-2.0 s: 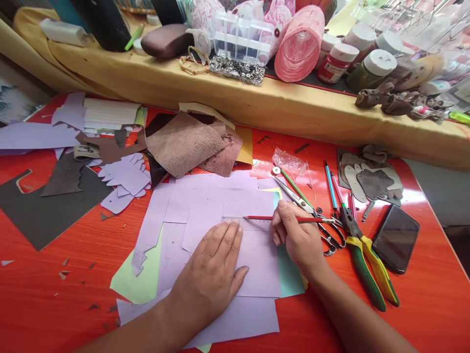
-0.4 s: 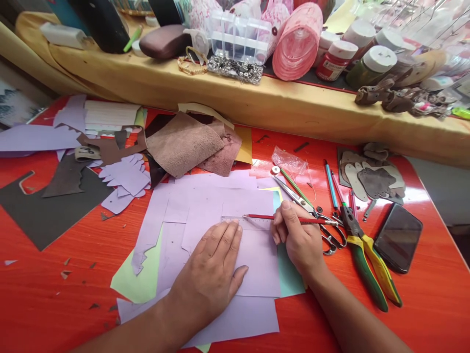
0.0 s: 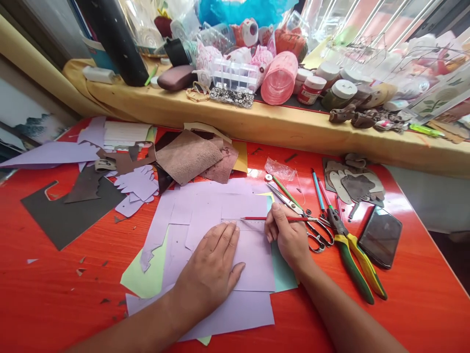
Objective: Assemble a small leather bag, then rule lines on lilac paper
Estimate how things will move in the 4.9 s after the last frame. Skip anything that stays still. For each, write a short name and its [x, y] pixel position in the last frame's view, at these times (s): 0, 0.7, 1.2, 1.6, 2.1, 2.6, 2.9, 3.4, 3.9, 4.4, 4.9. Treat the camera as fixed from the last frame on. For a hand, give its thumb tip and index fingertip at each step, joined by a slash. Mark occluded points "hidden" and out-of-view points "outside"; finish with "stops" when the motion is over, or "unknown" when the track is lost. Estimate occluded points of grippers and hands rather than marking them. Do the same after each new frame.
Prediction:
red pencil: [281, 219] [284, 248] [280, 269] [288, 278] [290, 284] [303, 272] [302, 273] [303, 274] [345, 302] [334, 302] [312, 299]
clear plastic ruler: [246, 225] [257, 255] [254, 257] [263, 269] [265, 267] [277, 260] [277, 260] [281, 257] [317, 268] [291, 268] [275, 279]
lilac paper sheet with jagged cutout: [213, 235] [213, 235] [210, 233] [213, 235] [207, 251] [209, 295] [211, 316] [215, 328] [215, 328] [206, 331] [226, 324]
left hand: [243, 258]/[240, 230] [243, 268]/[248, 256] [214, 209]/[216, 195] [205, 206]/[210, 203] [197, 215]/[190, 219] [187, 263]/[186, 252] [207, 260]/[212, 246] [264, 252]/[268, 242] [243, 309]/[257, 288] outside/[262, 324] outside/[283, 314]
right hand: [273, 202]/[269, 226] [268, 241]/[265, 246] [273, 275]/[266, 266] [282, 280]/[275, 277] [285, 283]/[280, 284] [295, 274]/[291, 273] [296, 274]/[291, 274] [296, 276]/[292, 275] [329, 289]/[321, 288] [312, 288]/[306, 281] [297, 291]/[293, 292]

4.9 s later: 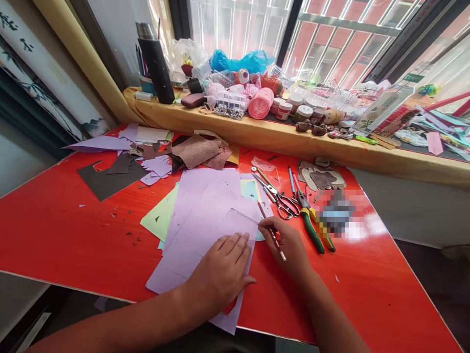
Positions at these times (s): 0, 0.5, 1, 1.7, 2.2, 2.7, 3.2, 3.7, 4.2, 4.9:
red pencil: [272, 231] [249, 231] [249, 225] [264, 209] [279, 204] stops
clear plastic ruler: [248, 221] [225, 225] [228, 218] [233, 221] [238, 221] stops
lilac paper sheet with jagged cutout: [211, 255] [213, 250] [216, 245] stops
left hand: [256, 275]/[253, 247] [216, 242]/[227, 238] [219, 234]/[230, 229] [221, 236]/[231, 227] [220, 235]/[230, 223] stops
right hand: [262, 226]/[260, 230] [247, 231]/[237, 232] [244, 224]/[235, 224] [254, 206]/[250, 207] [281, 193]/[271, 205] [278, 191]/[271, 207] [278, 193]/[270, 208] stops

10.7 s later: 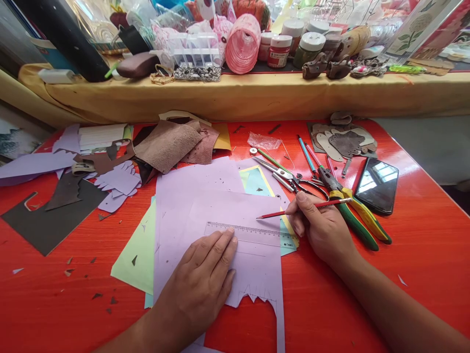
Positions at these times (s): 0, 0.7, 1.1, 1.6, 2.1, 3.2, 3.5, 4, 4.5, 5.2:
red pencil: [304, 208] [303, 207] [282, 215] [242, 218] [240, 217] [241, 218] [242, 217] [241, 218] [240, 218] [249, 218]
clear plastic ruler: [249, 234] [245, 238] [244, 240] [239, 235] [238, 235] [238, 236] [237, 236] [236, 235] [236, 236] [240, 235]
right hand: [297, 192]/[288, 214] [305, 186]/[293, 210] [279, 189]/[272, 216] [230, 198]/[232, 223] [229, 200]/[231, 223] [225, 202]/[228, 224] [226, 201]/[228, 223] [225, 202]/[228, 224] [224, 202]/[227, 224] [232, 202]/[238, 226]

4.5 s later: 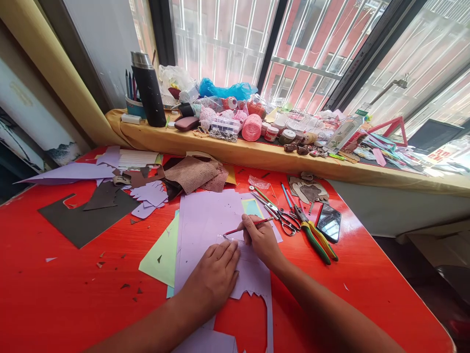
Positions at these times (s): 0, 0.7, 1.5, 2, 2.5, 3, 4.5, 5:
red pencil: [249, 226] [254, 226] [286, 237] [291, 238] stops
right hand: [242, 213]/[238, 231] [247, 213]/[245, 233] [282, 222]/[278, 242] [289, 223]/[284, 242] [290, 224]/[286, 242] [292, 225]/[286, 243] [291, 225]/[286, 244] [288, 224]/[284, 243]

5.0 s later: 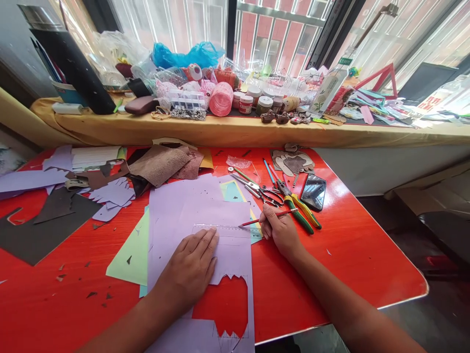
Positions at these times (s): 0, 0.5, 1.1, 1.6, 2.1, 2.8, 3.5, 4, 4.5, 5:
red pencil: [267, 218] [262, 216] [244, 213] [235, 213] [223, 212] [232, 207] [259, 234] [254, 238] [259, 233] [260, 231]
clear plastic ruler: [225, 231] [224, 231] [222, 230] [222, 230] [221, 230] [222, 230] [225, 234] [223, 234] [231, 229] [233, 224]
left hand: [212, 255]/[221, 235] [213, 254]/[221, 235] [213, 254]/[221, 235] [213, 255]/[220, 235] [215, 255]/[221, 235] [214, 255]/[221, 235] [191, 239]/[203, 227] [180, 231]/[188, 221] [176, 232]/[170, 230] [178, 254]/[172, 259]
right hand: [263, 203]/[262, 222] [256, 202]/[257, 220] [235, 199]/[237, 219] [227, 199]/[228, 218] [215, 198]/[217, 218] [226, 192]/[224, 212] [251, 237]/[247, 232] [249, 242]/[245, 242] [253, 238]/[252, 237] [253, 239]/[252, 237]

